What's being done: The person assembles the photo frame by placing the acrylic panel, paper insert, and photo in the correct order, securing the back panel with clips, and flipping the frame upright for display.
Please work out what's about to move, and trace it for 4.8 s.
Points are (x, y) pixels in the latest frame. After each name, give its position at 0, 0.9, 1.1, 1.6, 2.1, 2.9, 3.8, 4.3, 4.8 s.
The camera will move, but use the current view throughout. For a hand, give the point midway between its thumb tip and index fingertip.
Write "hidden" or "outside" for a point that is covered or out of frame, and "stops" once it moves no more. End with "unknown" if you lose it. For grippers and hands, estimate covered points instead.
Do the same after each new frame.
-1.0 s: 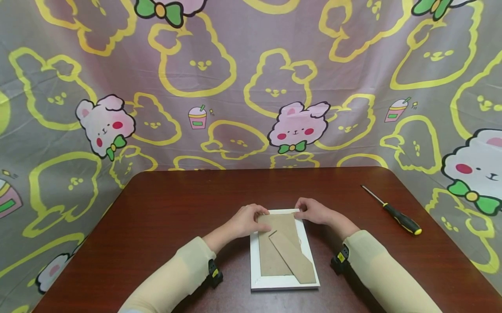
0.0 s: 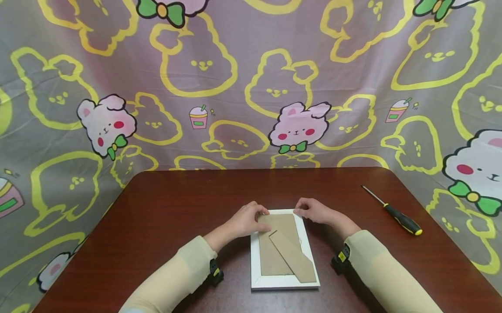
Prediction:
left hand: (270, 223) (270, 224) (270, 223) (270, 224) (272, 224) (272, 225) (259, 215) (260, 219) (260, 219)

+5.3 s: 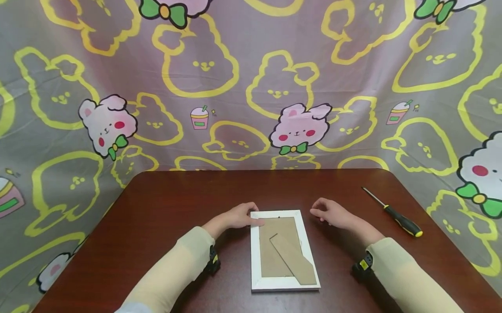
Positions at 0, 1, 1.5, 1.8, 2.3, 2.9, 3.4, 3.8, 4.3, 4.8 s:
black and yellow screwdriver: (391, 211) (391, 211) (391, 212) (391, 212) (391, 211) (390, 211) (391, 211) (388, 208) (373, 202) (359, 209)
right hand: (312, 211) (380, 203) (388, 209) (388, 212) (389, 212) (390, 211) (390, 211) (385, 208) (368, 200) (349, 199)

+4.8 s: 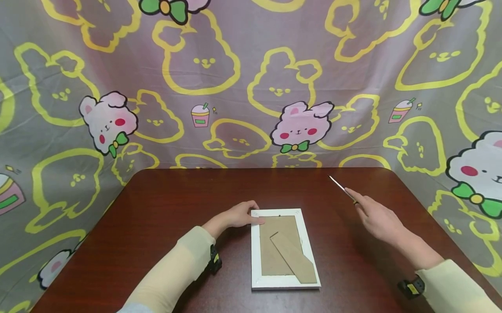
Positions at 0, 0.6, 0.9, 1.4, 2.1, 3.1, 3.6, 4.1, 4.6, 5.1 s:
black and yellow screwdriver: (362, 208) (345, 232) (344, 238) (345, 243) (345, 246) (345, 247) (344, 247) (331, 255) (332, 252) (343, 248)
right hand: (351, 199) (329, 224) (328, 233) (330, 240) (330, 242) (329, 244) (329, 244) (320, 249) (321, 247) (329, 244)

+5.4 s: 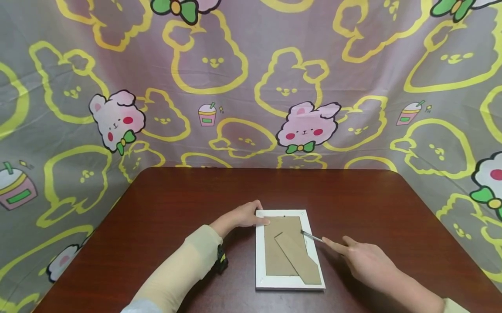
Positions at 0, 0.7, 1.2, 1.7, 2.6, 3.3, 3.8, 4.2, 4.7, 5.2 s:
black and yellow screwdriver: (347, 251) (345, 250) (342, 248) (348, 241) (329, 225) (322, 229) stops
right hand: (333, 247) (336, 246) (335, 244) (334, 239) (313, 220) (308, 226) (308, 226) (309, 227) stops

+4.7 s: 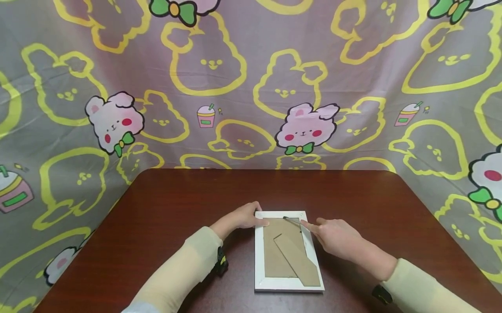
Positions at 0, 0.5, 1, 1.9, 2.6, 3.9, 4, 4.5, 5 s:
black and yellow screwdriver: (321, 231) (321, 234) (322, 235) (321, 234) (320, 236) (323, 235) (322, 239) (303, 242) (304, 242)
right hand: (309, 228) (311, 229) (312, 231) (309, 229) (310, 232) (306, 233) (303, 237) (290, 244) (289, 243)

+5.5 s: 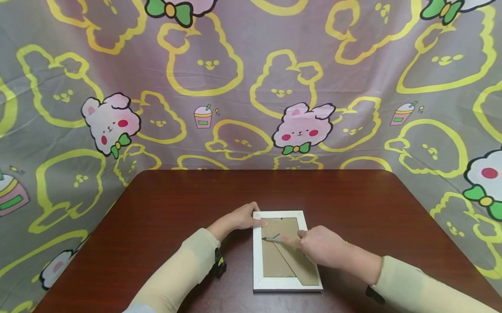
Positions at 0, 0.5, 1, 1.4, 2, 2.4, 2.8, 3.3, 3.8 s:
black and yellow screwdriver: (302, 242) (306, 242) (323, 247) (334, 256) (336, 277) stops
right hand: (293, 242) (292, 243) (304, 246) (314, 256) (317, 278) (323, 281) (323, 283) (324, 282) (324, 278)

